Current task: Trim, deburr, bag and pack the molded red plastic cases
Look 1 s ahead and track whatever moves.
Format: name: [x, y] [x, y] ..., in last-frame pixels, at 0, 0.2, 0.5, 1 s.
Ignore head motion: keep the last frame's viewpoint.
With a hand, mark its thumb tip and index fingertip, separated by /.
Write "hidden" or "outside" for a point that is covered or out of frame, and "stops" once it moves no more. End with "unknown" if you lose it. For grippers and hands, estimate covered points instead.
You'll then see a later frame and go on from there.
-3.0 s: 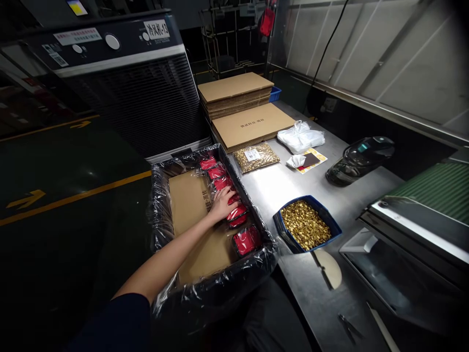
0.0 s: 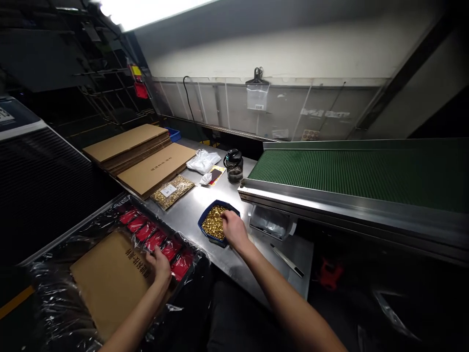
pinch of small brass inserts: hidden hidden [218, 219] [248, 249]
right hand: [221, 221]/[222, 219] [214, 223]/[217, 220] [214, 222]/[217, 221] [249, 244]/[243, 250]

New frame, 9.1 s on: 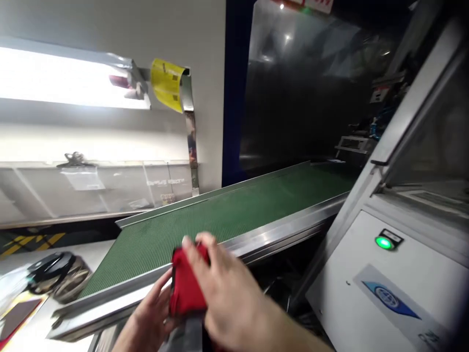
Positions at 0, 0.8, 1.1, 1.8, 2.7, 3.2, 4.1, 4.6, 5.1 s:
red plastic case with black edge: [189, 281] outside outside hidden outside outside outside outside outside
left hand: [155, 296]/[173, 273] outside outside unknown
right hand: [209, 297]/[188, 236] outside outside outside outside outside outside outside outside

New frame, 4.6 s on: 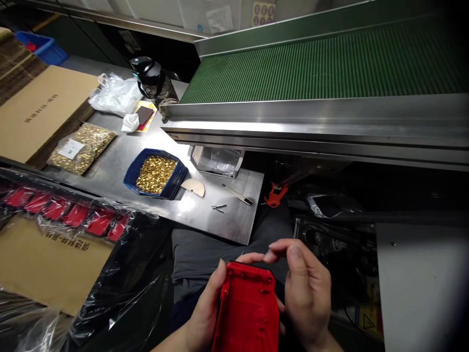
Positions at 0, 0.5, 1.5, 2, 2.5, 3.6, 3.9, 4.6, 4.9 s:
red plastic case with black edge: [248, 309] [245, 309] [206, 284] [195, 341] outside outside outside outside outside
metal nail clippers: [219, 208] [219, 208] [219, 208] [217, 212] [260, 334] [260, 342] outside outside [268, 347]
left hand: [224, 257]/[262, 258] [222, 257]/[260, 259] [219, 307]/[207, 259] outside/[199, 291] outside/[226, 327] outside/[226, 321] outside/[225, 324] outside/[231, 320] outside/[230, 323]
right hand: [292, 250]/[273, 254] [291, 245]/[284, 237] [235, 228]/[230, 225] [215, 215]/[216, 215] outside/[247, 331] [265, 347]/[250, 338] outside unknown

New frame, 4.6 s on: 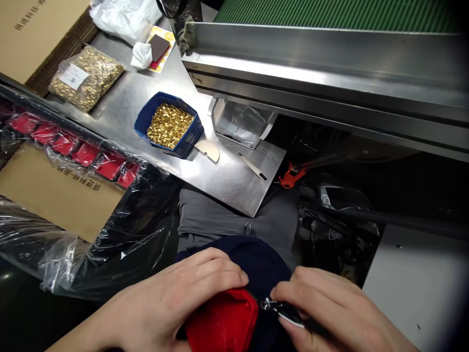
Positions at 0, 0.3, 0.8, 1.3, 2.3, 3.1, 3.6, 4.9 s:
red plastic case with black edge: [223, 321] [222, 321] [222, 321] [224, 321] [228, 255] [220, 281] [226, 310] [221, 318]
metal nail clippers: [277, 316] [277, 310] [274, 306] [313, 337] [263, 209] [256, 251] [258, 251] [232, 276]
left hand: [212, 340]/[254, 284] [209, 339]/[251, 287] [210, 335]/[253, 295] [217, 334]/[259, 292] [242, 290]/[232, 230] [211, 275]/[229, 234] [211, 309]/[249, 256] [223, 326]/[252, 286]

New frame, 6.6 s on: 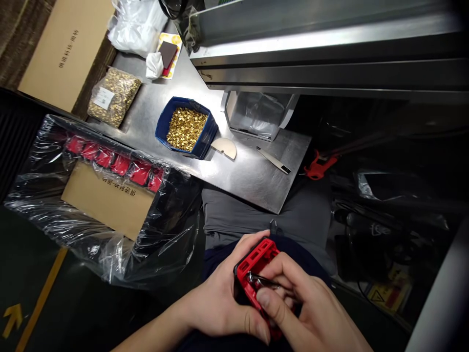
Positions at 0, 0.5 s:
metal nail clippers: [261, 282] [275, 279]
right hand: [260, 293]/[259, 293] [274, 293]/[274, 286]

